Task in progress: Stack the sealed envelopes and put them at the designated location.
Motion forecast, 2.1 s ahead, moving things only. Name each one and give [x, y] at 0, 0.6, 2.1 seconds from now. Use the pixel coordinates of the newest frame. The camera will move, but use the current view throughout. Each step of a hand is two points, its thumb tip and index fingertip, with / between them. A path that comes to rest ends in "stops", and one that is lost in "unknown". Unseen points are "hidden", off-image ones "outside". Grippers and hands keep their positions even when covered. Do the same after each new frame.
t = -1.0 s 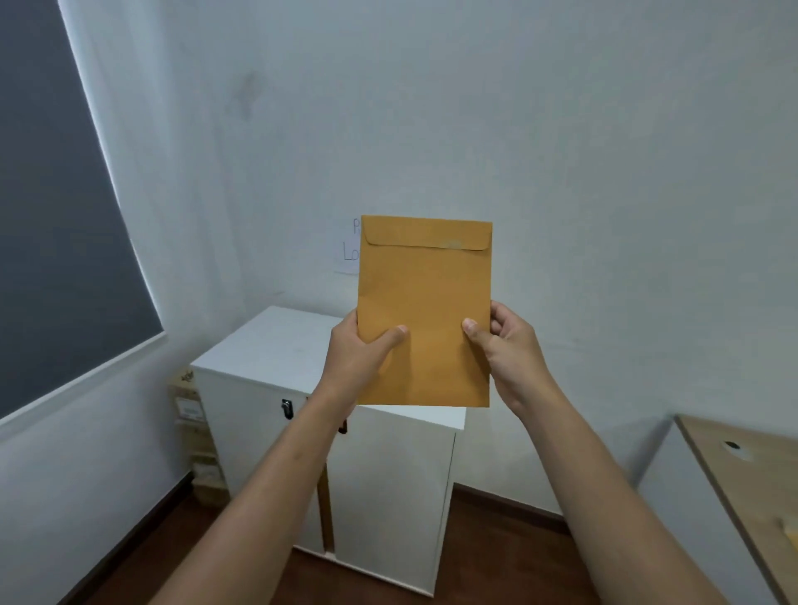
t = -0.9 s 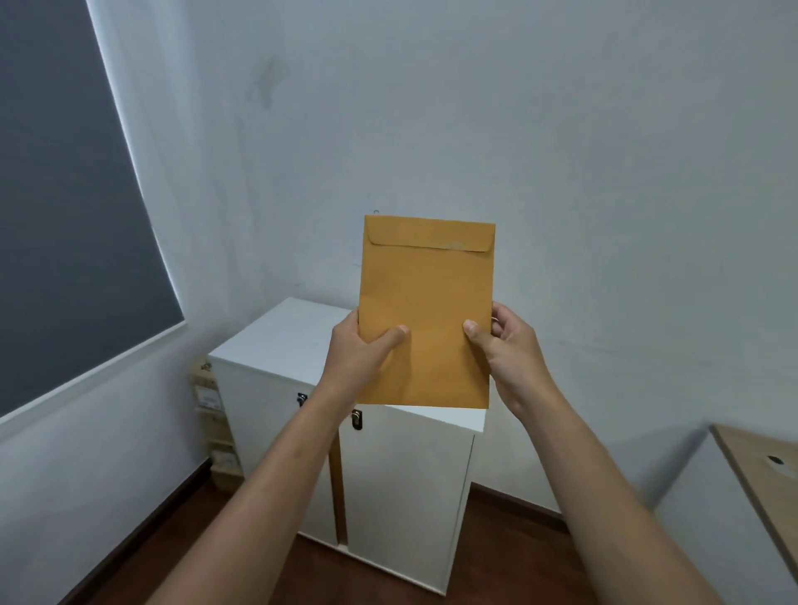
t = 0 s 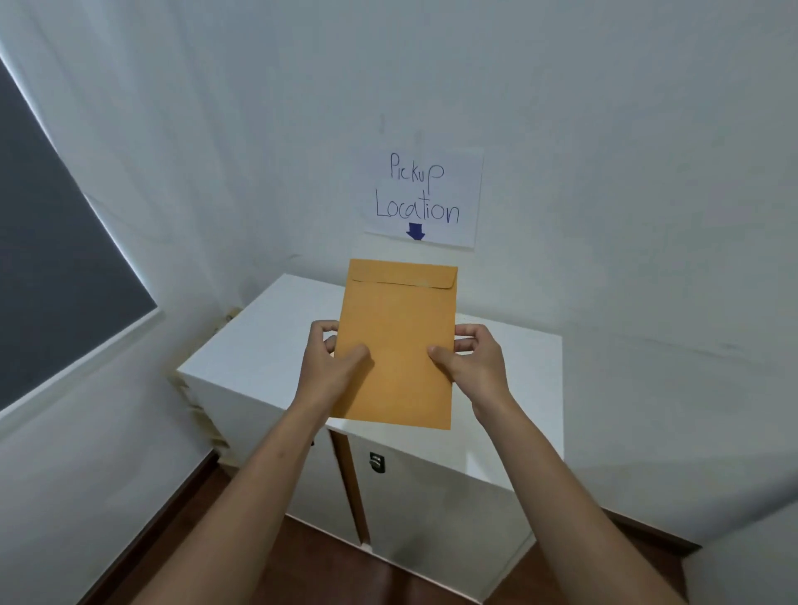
yellow-brown sealed envelope stack: [397, 343] [380, 352] [378, 366]
left hand: [362, 345]/[345, 329] [357, 347]/[348, 330] [376, 380]/[360, 353]
right hand: [430, 346]/[450, 330] [406, 362]/[424, 349] [391, 379]/[415, 365]

